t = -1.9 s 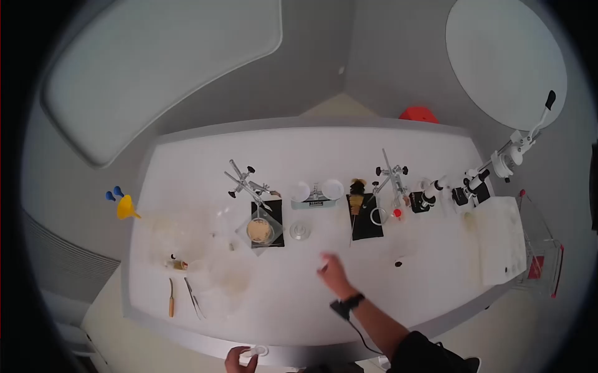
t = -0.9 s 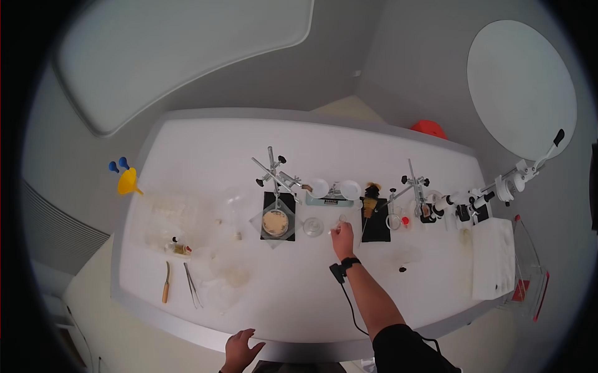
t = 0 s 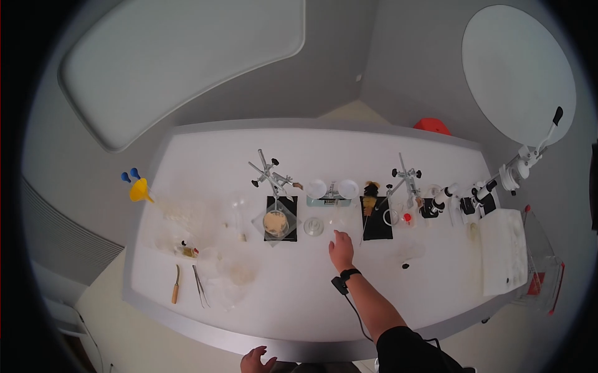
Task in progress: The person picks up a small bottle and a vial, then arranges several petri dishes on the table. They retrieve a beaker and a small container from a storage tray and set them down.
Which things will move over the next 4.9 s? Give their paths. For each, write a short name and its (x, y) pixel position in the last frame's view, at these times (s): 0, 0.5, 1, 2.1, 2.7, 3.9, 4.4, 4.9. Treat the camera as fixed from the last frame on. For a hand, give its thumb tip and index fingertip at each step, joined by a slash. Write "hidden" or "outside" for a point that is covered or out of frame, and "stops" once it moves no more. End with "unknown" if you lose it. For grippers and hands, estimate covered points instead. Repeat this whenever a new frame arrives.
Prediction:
left hand: (275, 358)/(264, 347) (276, 368)/(263, 357) (281, 364)/(269, 353) (164, 250)/(163, 244) (179, 256)/(179, 250) outside (186, 342)/(184, 333) (172, 251)/(173, 238)
right hand: (331, 242)/(336, 230) (325, 230)/(334, 216) unknown

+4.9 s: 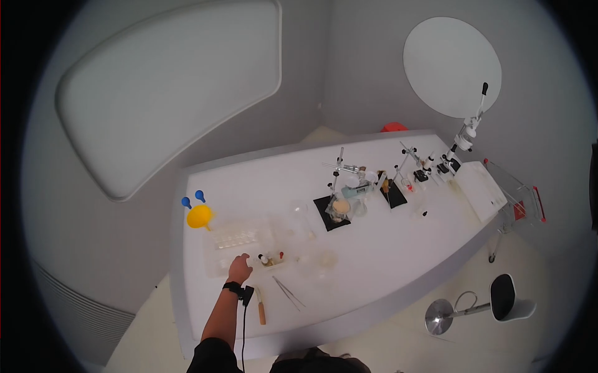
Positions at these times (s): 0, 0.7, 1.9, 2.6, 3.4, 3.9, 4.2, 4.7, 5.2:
small clear bottle with black cap: (262, 257) (262, 258) (340, 358) outside hidden hidden hidden (388, 371) (399, 367)
white-capped bottle of yellow liquid: (266, 261) (266, 261) (266, 261) (266, 261) (266, 261) (263, 260) (261, 258) (258, 257) (307, 276)
clear vial with white cap: hidden hidden hidden hidden hidden hidden hidden (262, 252) (318, 263)
left hand: (251, 268)/(249, 255) (260, 262)/(263, 254) (341, 365)/(344, 354) outside unknown
right hand: (391, 371)/outside outside (339, 364)/(338, 351) outside unknown

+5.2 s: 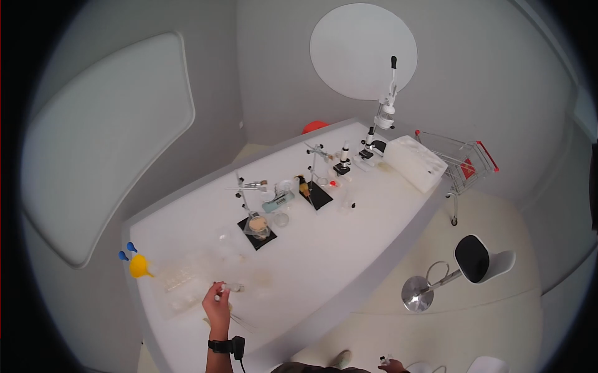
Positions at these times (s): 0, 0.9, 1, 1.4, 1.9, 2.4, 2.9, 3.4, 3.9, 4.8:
small clear bottle with black cap: (383, 360) (414, 326) (416, 320) (420, 291) (405, 277) (377, 308) (260, 342) (230, 326) (208, 338) (232, 346)
white-capped bottle of yellow liquid: (226, 301) hidden hidden hidden hidden hidden outside outside outside hidden
clear vial with white cap: (232, 287) (334, 273) (338, 264) (343, 249) (335, 307) outside outside outside outside (183, 360)
left hand: (227, 290)/(222, 284) (333, 269)/(329, 266) (337, 261)/(333, 259) (344, 247)/(339, 244) (335, 306)/(329, 307) outside outside outside outside (178, 360)/(175, 356)
right hand: (378, 367)/(383, 363) (409, 332)/(412, 331) (410, 326)/(414, 325) (417, 297)/(419, 298) (408, 282)/(409, 282) (383, 312)/(383, 305) (267, 350)/(264, 339) (235, 333)/(234, 326) (210, 343)/(212, 338) (234, 353)/(233, 340)

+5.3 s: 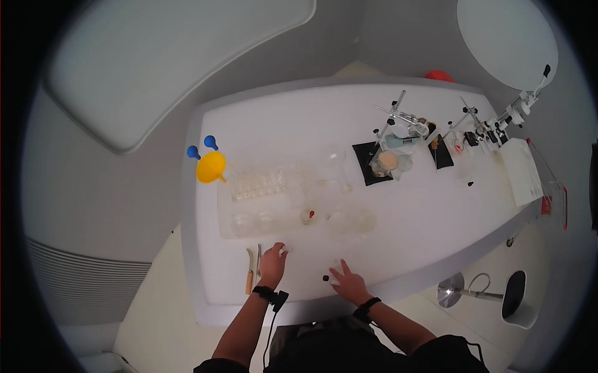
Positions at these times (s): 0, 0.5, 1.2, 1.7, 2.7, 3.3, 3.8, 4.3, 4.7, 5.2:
small clear bottle with black cap: (329, 279) (333, 273) (253, 283) (189, 309) (166, 322) (205, 310) (263, 285) (268, 271) (271, 261) (275, 249)
white-capped bottle of yellow liquid: hidden hidden (266, 313) (238, 325) (206, 335) (241, 329) (280, 313) (267, 312) (257, 316) hidden
clear vial with white cap: hidden hidden (283, 286) (235, 309) (297, 269) (288, 253) (278, 237) stops
small clear vial: hidden hidden hidden hidden hidden hidden hidden (262, 293) (250, 298) (277, 275)
left hand: (286, 252)/(282, 246) (288, 258)/(279, 246) (272, 289)/(275, 287) (246, 310)/(254, 308) (211, 319)/(215, 316) (252, 312)/(257, 309) (288, 293)/(293, 291) (253, 286)/(261, 285) (239, 291)/(247, 292) (284, 273)/(279, 268)
right hand: (333, 286)/(331, 270) (327, 287)/(324, 272) (288, 295)/(284, 294) (257, 315)/(259, 308) (302, 266)/(310, 258) (287, 290)/(286, 283) (300, 297)/(293, 292) (304, 296)/(301, 286) (279, 324)/(273, 322) (307, 263)/(309, 252)

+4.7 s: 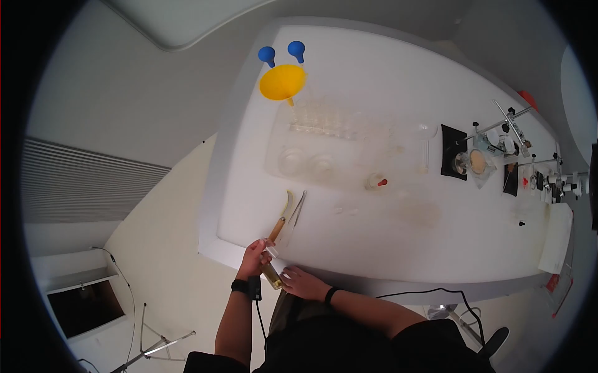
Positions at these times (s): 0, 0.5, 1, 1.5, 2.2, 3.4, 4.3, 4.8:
small clear bottle with black cap: (354, 253) (360, 234) (376, 223) (372, 221) (372, 221) (372, 221) (363, 215) (366, 216)
white-capped bottle of yellow liquid: (272, 275) hidden hidden hidden (351, 243) stops
clear vial with white cap: (354, 212) (354, 212) (354, 212) (354, 212) (354, 212) (363, 202) stops
small clear vial: (271, 251) (317, 239) (335, 222) (337, 220) (337, 220) hidden hidden hidden
left hand: (261, 239)/(270, 243) (326, 241)/(322, 231) (341, 225)/(331, 217) (339, 229)/(327, 217) (320, 203)/(321, 191) (338, 210)/(342, 197) (342, 211)/(339, 199) (328, 217)/(325, 203)
right hand: (291, 289)/(285, 283) (353, 235)/(360, 224) (351, 229)/(361, 215) (348, 242)/(358, 229) (350, 248)/(353, 232) (352, 211)/(355, 199) (364, 225)/(357, 218) (363, 230)/(358, 221)

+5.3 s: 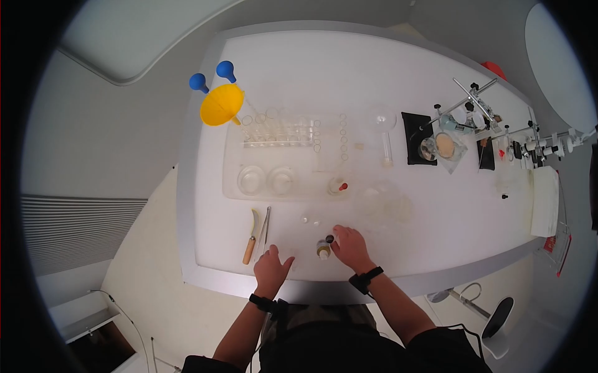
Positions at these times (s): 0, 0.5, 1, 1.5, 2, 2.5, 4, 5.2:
small clear bottle with black cap: (330, 239) (336, 236) (335, 234) (330, 232) (318, 229) stops
white-capped bottle of yellow liquid: (323, 250) (323, 250) (323, 250) (323, 250) (323, 250) (323, 250) (335, 221) (335, 220)
small clear vial: hidden (284, 248) (292, 238) (292, 238) (302, 233) (305, 228) stops
left hand: (292, 260)/(276, 254) (288, 251)/(286, 244) (289, 247)/(288, 236) (297, 242)/(292, 232) (308, 234)/(302, 226) (309, 235)/(304, 212) (283, 278)/(276, 259) (259, 189)/(256, 182)
right hand: (334, 241)/(335, 230) (334, 241)/(337, 229) (334, 240)/(336, 227) (333, 238)/(333, 227) (325, 233)/(327, 227) (323, 232)/(324, 213) (331, 228)/(340, 216) (335, 318)/(345, 309)

